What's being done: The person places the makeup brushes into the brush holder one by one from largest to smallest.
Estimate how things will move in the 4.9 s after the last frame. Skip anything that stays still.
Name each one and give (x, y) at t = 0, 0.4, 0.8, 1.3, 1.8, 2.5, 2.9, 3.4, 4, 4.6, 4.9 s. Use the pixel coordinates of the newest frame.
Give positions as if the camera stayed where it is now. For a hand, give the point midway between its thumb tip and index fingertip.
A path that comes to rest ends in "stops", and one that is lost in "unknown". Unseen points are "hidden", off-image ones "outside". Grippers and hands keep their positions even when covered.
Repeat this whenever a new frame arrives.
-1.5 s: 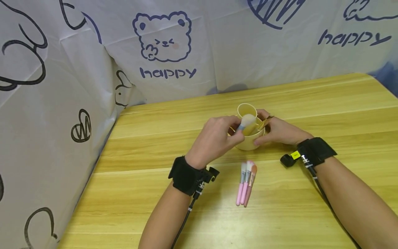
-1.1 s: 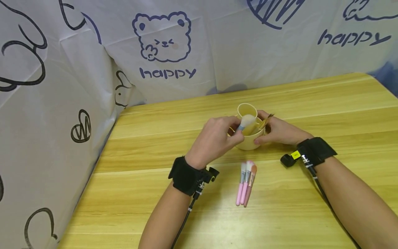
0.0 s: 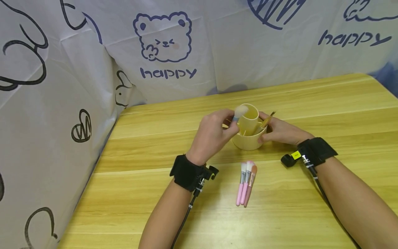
blue-handled makeup brush: (236, 120) (236, 116) (236, 113) (238, 113) (240, 114) (241, 117) (243, 122) (246, 133) stops
left hand: (234, 121) (233, 117) (233, 113) (235, 114) (238, 114) (239, 117) (240, 123) (243, 126) (240, 137) (241, 147) (242, 156)

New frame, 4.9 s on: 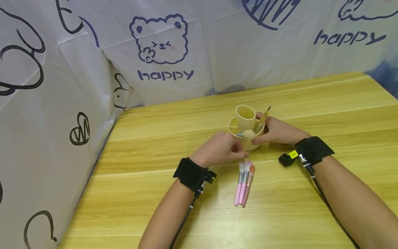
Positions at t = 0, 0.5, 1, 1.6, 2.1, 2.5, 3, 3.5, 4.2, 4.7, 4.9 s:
pink brush with pink-white bristles: (239, 184) (239, 184) (240, 185) (240, 184) (238, 183) (235, 178) (237, 168) (237, 163) stops
left hand: (239, 156) (237, 172) (238, 175) (239, 175) (239, 175) (237, 171) (238, 163) stops

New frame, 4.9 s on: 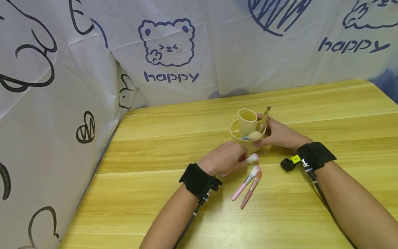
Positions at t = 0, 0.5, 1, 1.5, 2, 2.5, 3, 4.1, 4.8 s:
pink brush with pink-white bristles: (241, 165) (241, 165) (241, 166) (241, 166) (240, 163) (239, 152) (236, 145) (236, 140) (235, 133)
left hand: (242, 162) (242, 163) (242, 163) (242, 163) (241, 160) (237, 150) (235, 145) (234, 139) (232, 132)

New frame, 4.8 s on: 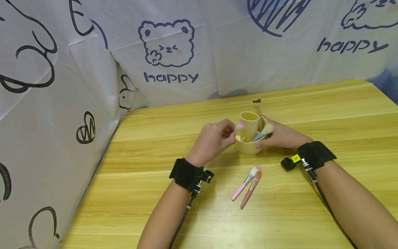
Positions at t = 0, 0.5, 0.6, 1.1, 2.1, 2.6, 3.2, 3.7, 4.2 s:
left hand: (232, 132) (231, 125) (231, 124) (236, 126) (232, 133) (231, 136) (229, 141) (230, 154) (241, 166)

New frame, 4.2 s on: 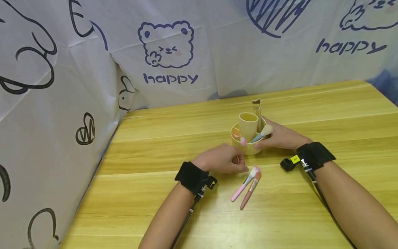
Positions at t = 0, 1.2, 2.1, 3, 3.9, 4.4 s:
left hand: (240, 167) (242, 176) stops

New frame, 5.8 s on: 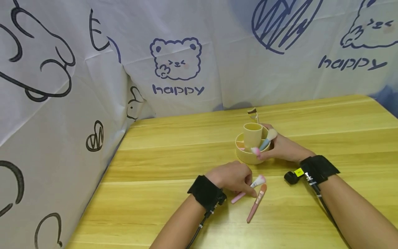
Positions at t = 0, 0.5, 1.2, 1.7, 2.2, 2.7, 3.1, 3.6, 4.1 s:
pink brush with pink-white bristles: (248, 190) (248, 189) (251, 180) (255, 176) (257, 170) (252, 159) (242, 144) (239, 137) (247, 143)
left hand: (246, 189) (246, 189) (249, 179) (251, 176) (251, 171) (247, 161) (240, 145) (237, 136) (246, 142)

